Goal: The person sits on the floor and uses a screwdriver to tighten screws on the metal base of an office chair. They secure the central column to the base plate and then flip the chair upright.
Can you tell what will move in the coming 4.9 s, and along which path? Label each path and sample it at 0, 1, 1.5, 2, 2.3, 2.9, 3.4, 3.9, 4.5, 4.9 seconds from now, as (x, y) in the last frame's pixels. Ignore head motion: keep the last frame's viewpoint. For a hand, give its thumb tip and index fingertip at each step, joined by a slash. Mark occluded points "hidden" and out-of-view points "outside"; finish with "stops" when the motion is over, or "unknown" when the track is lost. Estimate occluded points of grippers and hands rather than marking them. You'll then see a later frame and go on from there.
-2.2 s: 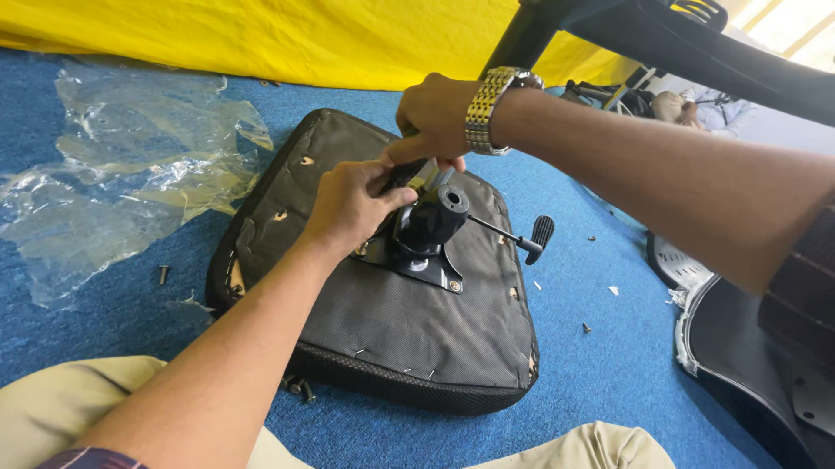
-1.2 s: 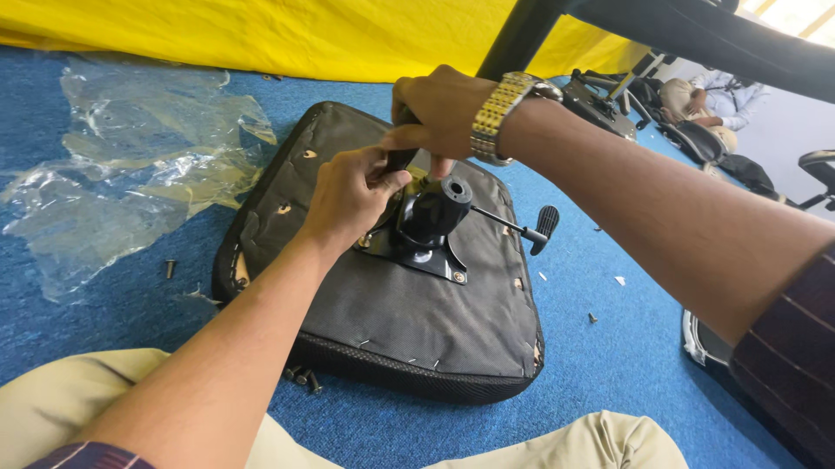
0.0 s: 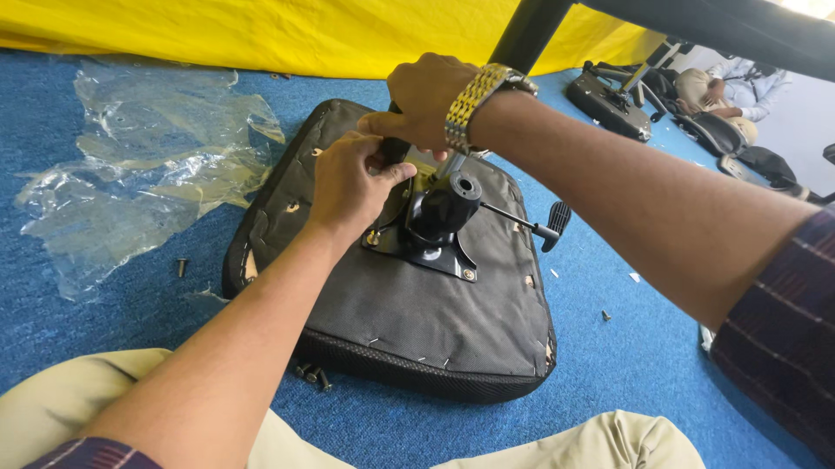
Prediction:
black-handled screwdriver: (390, 156) (408, 159) (407, 161) (406, 163) (407, 159) (411, 157) (406, 160) (405, 151) stops
left hand: (415, 169)/(394, 156) (431, 178)/(417, 157) (426, 179)/(411, 164) (419, 180)/(413, 163) (416, 180)/(410, 163) (422, 180)/(414, 161) (417, 179)/(399, 168) (418, 179)/(410, 163) (419, 169)/(395, 152) (422, 170)/(389, 156)
right hand: (378, 126)/(428, 134) (408, 158)/(423, 125) (401, 154)/(433, 133) (403, 152)/(431, 125) (402, 135)/(424, 118) (400, 127)/(438, 129) (397, 132)/(431, 119) (396, 139)/(411, 109) (402, 140)/(395, 104) (393, 131)/(398, 94)

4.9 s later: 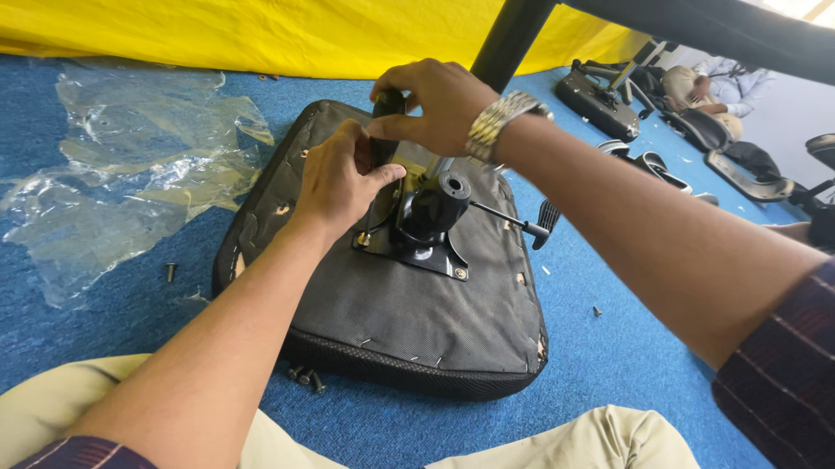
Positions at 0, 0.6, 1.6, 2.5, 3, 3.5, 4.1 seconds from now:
left hand: (405, 170)/(371, 157) (405, 172)/(377, 163) (404, 175)/(391, 160) (398, 176)/(391, 153) stops
right hand: (372, 131)/(377, 94) (375, 131)/(363, 96) (397, 121)/(427, 123) (392, 135)/(405, 104) (386, 120)/(408, 99) (400, 121)/(424, 120) (389, 118)/(427, 125)

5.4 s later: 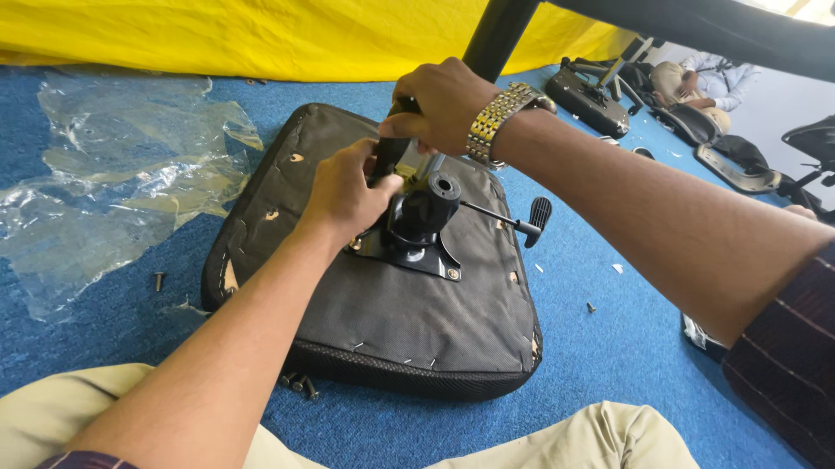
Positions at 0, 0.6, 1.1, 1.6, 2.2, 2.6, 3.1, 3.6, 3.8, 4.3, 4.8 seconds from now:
left hand: (398, 172)/(381, 158) (396, 169)/(382, 152) (403, 173)/(384, 154) (407, 168)/(383, 138) (406, 163)/(382, 142) (410, 167)/(385, 149) (407, 166)/(394, 141) (411, 162)/(391, 139) (403, 162)/(394, 144) (414, 166)/(381, 135) (409, 161)/(381, 147)
right hand: (383, 129)/(412, 124) (383, 125)/(410, 115) (375, 125)/(410, 123) (384, 120)/(427, 122) (379, 128)/(387, 107) (378, 124)/(411, 121) (377, 132)/(419, 117) (387, 129)/(409, 105) (396, 125)/(410, 112) (386, 119)/(419, 123) (383, 132)/(419, 128)

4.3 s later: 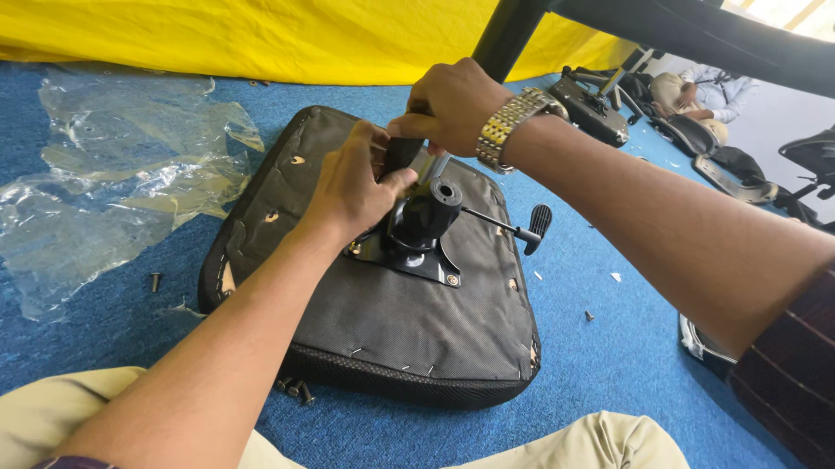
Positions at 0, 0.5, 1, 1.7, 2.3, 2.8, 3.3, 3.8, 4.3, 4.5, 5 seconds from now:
black-handled screwdriver: (398, 158) (391, 162) (394, 159) (386, 161) (384, 154) (387, 155) (392, 157) (388, 158) (391, 159) (381, 163) (382, 163)
left hand: (419, 173)/(388, 142) (415, 168)/(387, 154) (415, 178)/(396, 161) (417, 168)/(388, 148) (419, 167)/(391, 147) (414, 162)/(391, 136) (414, 173)/(391, 141) (411, 168)/(387, 159) (399, 175)/(393, 149) (397, 177)/(391, 150) (397, 176)/(391, 158)
right hand: (393, 126)/(425, 130) (389, 139)/(425, 136) (394, 126)/(435, 141) (386, 143)/(416, 119) (383, 135)/(405, 110) (390, 146)/(405, 122) (388, 133)/(415, 125) (388, 138)/(416, 132) (405, 136)/(388, 123) (376, 139)/(397, 126) (371, 145)/(386, 122)

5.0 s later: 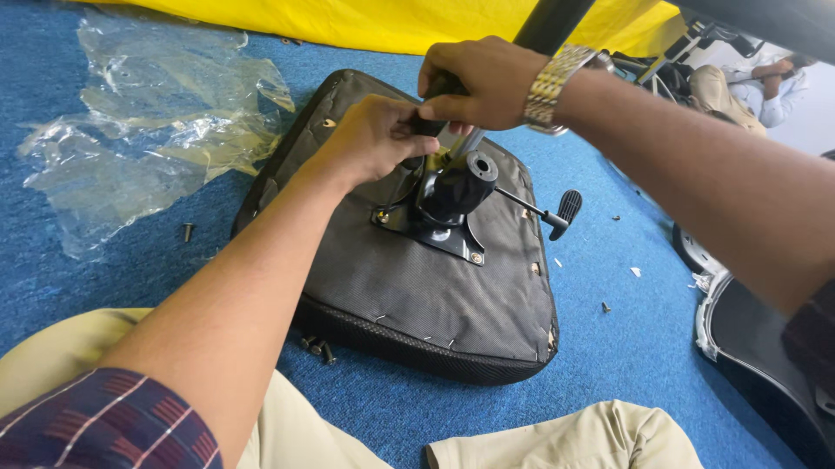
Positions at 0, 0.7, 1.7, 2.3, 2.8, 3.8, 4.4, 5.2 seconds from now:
black-handled screwdriver: (421, 133) (416, 137) (423, 134) (413, 137) (417, 126) (433, 134) (438, 139) (432, 134)
left hand: (435, 147)/(429, 129) (441, 153)/(427, 129) (441, 136)/(421, 104) (437, 123)/(426, 97) (451, 127)/(417, 98) (455, 139)/(429, 119) (461, 139)/(437, 114) (450, 134)/(435, 113)
right hand: (414, 112)/(429, 90) (406, 113)/(438, 110) (432, 107)/(442, 87) (432, 96)/(431, 56) (409, 92)/(441, 79) (444, 115)/(439, 80) (442, 103)/(458, 90) (430, 99)/(471, 110)

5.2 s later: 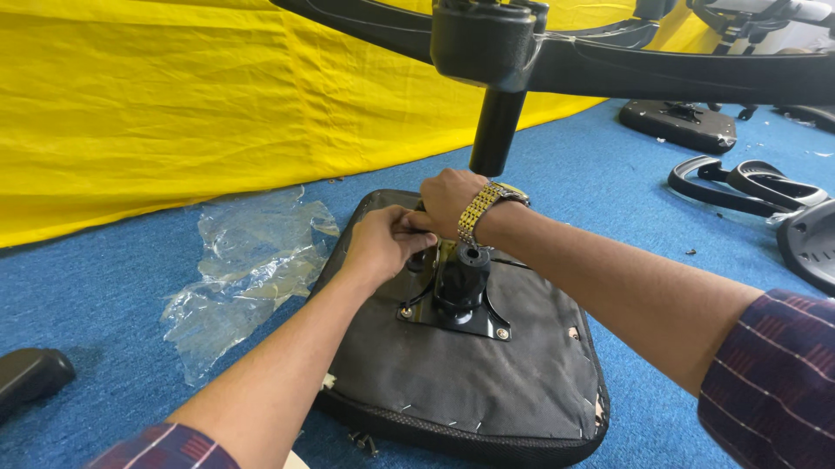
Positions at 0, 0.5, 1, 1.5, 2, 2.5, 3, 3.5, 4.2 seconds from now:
left hand: (432, 242)/(420, 226) (435, 241)/(415, 226) (470, 177)/(444, 184) (450, 169)/(427, 178) (451, 167)/(428, 181) (453, 172)/(431, 180) (454, 167)/(430, 183) (450, 172)/(428, 190) (455, 176)/(434, 183)
right hand: (407, 222)/(449, 217) (404, 221)/(407, 208) (405, 251)/(388, 229) (396, 246)/(382, 226) (405, 235)/(396, 212) (405, 250)/(412, 228) (404, 246)/(416, 229) (406, 243)/(426, 230) (407, 249)/(418, 227)

